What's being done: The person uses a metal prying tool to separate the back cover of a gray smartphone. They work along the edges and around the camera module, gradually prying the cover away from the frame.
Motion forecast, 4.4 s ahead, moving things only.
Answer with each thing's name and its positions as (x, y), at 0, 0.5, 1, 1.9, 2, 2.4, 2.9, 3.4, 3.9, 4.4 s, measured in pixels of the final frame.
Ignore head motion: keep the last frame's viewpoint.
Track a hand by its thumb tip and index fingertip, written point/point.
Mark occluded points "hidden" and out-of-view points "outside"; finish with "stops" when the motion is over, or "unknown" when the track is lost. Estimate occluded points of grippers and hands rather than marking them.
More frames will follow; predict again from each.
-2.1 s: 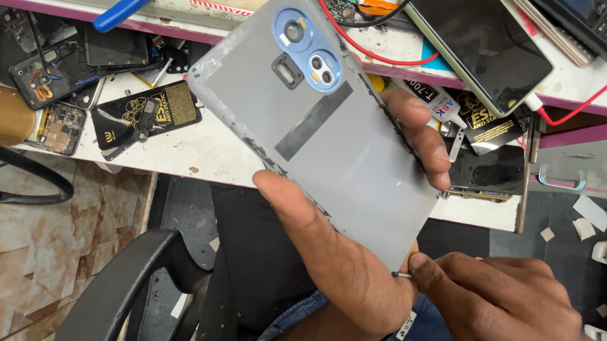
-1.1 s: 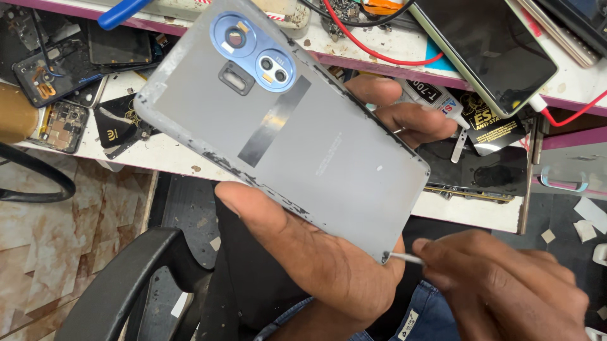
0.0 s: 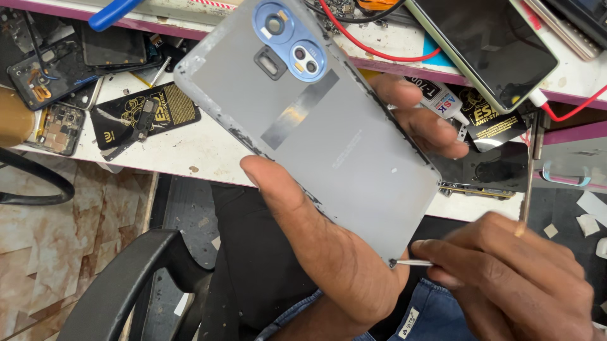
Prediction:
gray phone back cover with blue camera ring: (311, 125) (305, 122) (318, 123) (324, 117) (326, 118) (284, 109) (218, 101) (215, 101) (246, 87) (266, 125)
metal tweezers used for prying: (415, 262) (411, 257) (404, 266) (410, 265) (414, 276) hidden hidden hidden hidden hidden
left hand: (244, 180)/(367, 106) (240, 175)/(366, 109) (248, 171)/(380, 105) (247, 163)/(385, 112) (251, 165)/(397, 119) (207, 155)/(325, 80) (140, 149)/(241, 63) (134, 138)/(249, 61) (168, 96)/(216, 34) (190, 132)/(271, 53)
right hand: (429, 272)/(433, 247) (422, 267)/(426, 235) (421, 275)/(418, 242) (428, 273)/(422, 250) (424, 281)/(428, 263) (453, 241)/(452, 229) (490, 164)/(476, 167) (438, 166)/(446, 160) (419, 172)/(422, 178) (406, 183)/(403, 181)

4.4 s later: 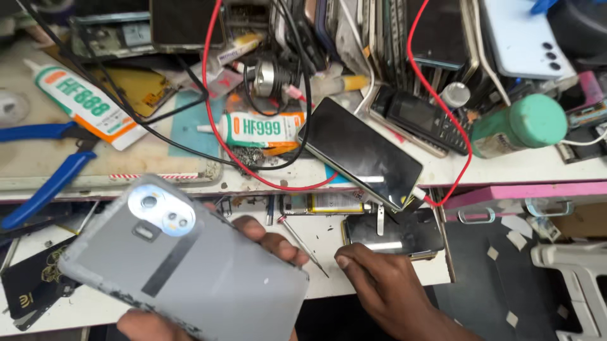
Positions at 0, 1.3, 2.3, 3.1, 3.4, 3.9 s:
gray phone back cover with blue camera ring: (190, 268) (230, 282) (256, 289) (271, 294) (256, 289) (246, 285)
left hand: (108, 314)/(191, 193) (162, 333)/(244, 222) (180, 339)/(268, 226) outside/(320, 248) outside/(288, 238) outside/(277, 242)
right hand: (343, 260)/(341, 258) outside/(367, 338) outside outside outside outside

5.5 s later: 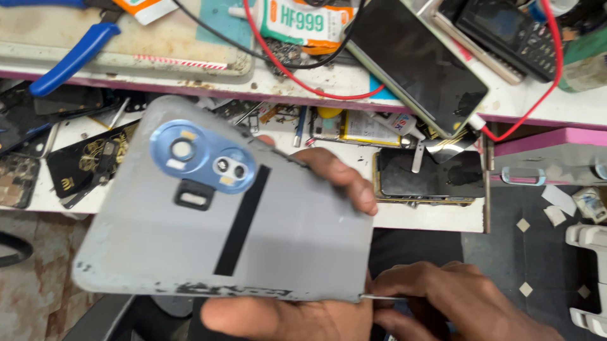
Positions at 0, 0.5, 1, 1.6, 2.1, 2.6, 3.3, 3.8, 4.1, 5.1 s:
gray phone back cover with blue camera ring: (242, 210) (245, 208) (245, 190) (298, 179) (306, 174) (358, 307) (282, 301) (298, 285) (300, 284) (306, 282)
metal tweezers used for prying: (384, 297) (385, 265) hidden hidden hidden hidden (316, 259) (316, 245) (317, 239) (314, 240)
small flat metal blade: hidden hidden hidden hidden hidden (318, 198) (318, 198) (317, 199) (316, 201) (314, 226)
left hand: (192, 322)/(266, 144) (173, 296)/(263, 137) (178, 267)/(265, 130) (216, 197)/(319, 118) (315, 178)/(350, 137) (373, 322)/(377, 269) (290, 301)/(298, 273) (299, 277)/(312, 261) (303, 276)/(318, 263) (311, 273)/(324, 264)
right hand: (390, 316)/(387, 292) (397, 273)/(392, 261) (399, 256)/(397, 253) (441, 226)/(430, 222) (442, 238)/(438, 231) (386, 239)/(378, 234) (333, 208)/(333, 189) (323, 212)/(333, 204) (327, 216)/(319, 186) (321, 231)/(327, 218)

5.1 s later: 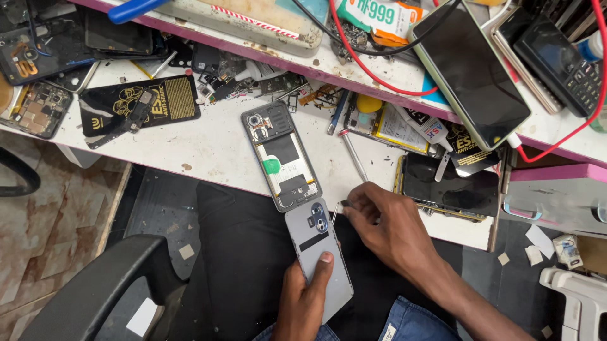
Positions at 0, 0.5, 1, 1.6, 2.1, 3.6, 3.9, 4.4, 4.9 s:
gray phone back cover with blue camera ring: (319, 260) (319, 260) (313, 262) (312, 257) (312, 260) (310, 261) (310, 262) (311, 266) (309, 274)
metal tweezers used for prying: (333, 222) (334, 222) (332, 225) (331, 223) (333, 225) (334, 228) (335, 229) (336, 229) (342, 242)
small flat metal blade: (344, 204) (340, 204) hidden hidden hidden (344, 205) (345, 206) (349, 195) (381, 182)
left hand: (328, 251)/(337, 248) (327, 252)/(337, 249) (321, 252)/(334, 249) (318, 249)/(331, 245) (317, 250)/(330, 245) (312, 252)/(325, 245) (314, 251)/(329, 245) (313, 256)/(327, 248) (311, 266)/(327, 260)
right hand: (348, 212)/(354, 201) (346, 210)/(341, 198) (346, 203)/(339, 191) (345, 212)/(340, 195) (347, 202)/(344, 190) (351, 215)/(344, 200) (351, 212)/(346, 200) (355, 201)/(351, 192) (368, 200)/(357, 193)

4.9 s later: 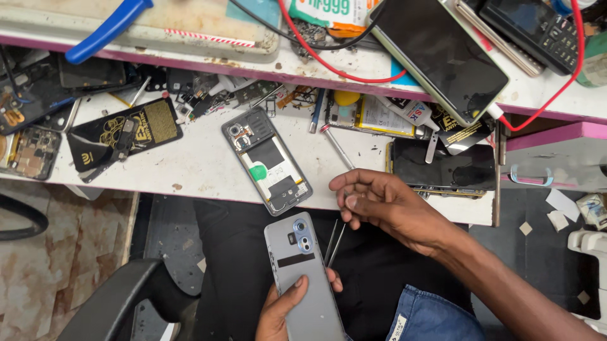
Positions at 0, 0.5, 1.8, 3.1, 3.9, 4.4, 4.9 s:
gray phone back cover with blue camera ring: (303, 282) (303, 284) (299, 283) (293, 283) (338, 249) (304, 223) (281, 241)
metal tweezers used for prying: (333, 246) (333, 247) (330, 249) (322, 242) (387, 214) (448, 187) (425, 220)
small flat metal blade: (359, 182) (391, 163) (335, 173) stops
left hand: (303, 275)/(322, 266) (305, 272)/(317, 259) (298, 277)/(321, 274) (296, 275)/(317, 266) (322, 274)/(324, 256) (319, 245)/(324, 196) (309, 250)/(296, 204)
right hand: (347, 202)/(336, 196) (365, 160)/(370, 156) (338, 216)/(333, 224) (350, 210)/(343, 227) (376, 208)/(365, 216) (416, 196)/(410, 184) (403, 229)/(394, 205)

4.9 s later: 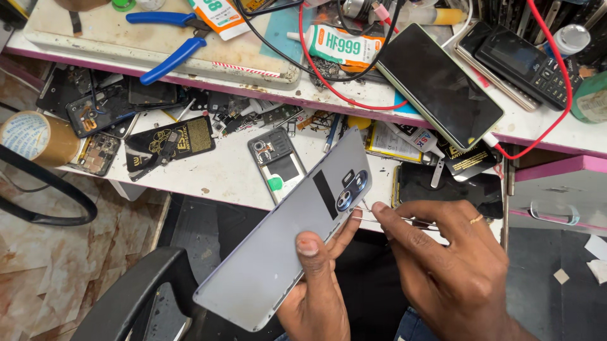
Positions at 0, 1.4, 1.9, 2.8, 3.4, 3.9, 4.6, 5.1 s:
gray phone back cover with blue camera ring: (287, 230) (299, 249) (307, 248) (300, 250) (310, 255) (301, 249) (290, 253) (288, 251)
metal tweezers used for prying: (410, 222) (370, 223) (372, 222) (367, 217) (356, 229) (359, 223) (355, 238) (356, 223)
left hand: (307, 233)/(304, 205) (312, 252)/(319, 218) (317, 266)/(319, 221) (315, 263)/(317, 215) (318, 267)/(325, 224) (313, 262)/(317, 221) (311, 263)/(314, 228) (304, 262)/(304, 230)
right hand: (393, 231)/(380, 205) (385, 233)/(376, 210) (388, 237)/(375, 217) (379, 230)/(380, 208) (388, 250)/(368, 218) (386, 241)/(376, 213) (381, 252)/(364, 222) (389, 240)/(365, 213)

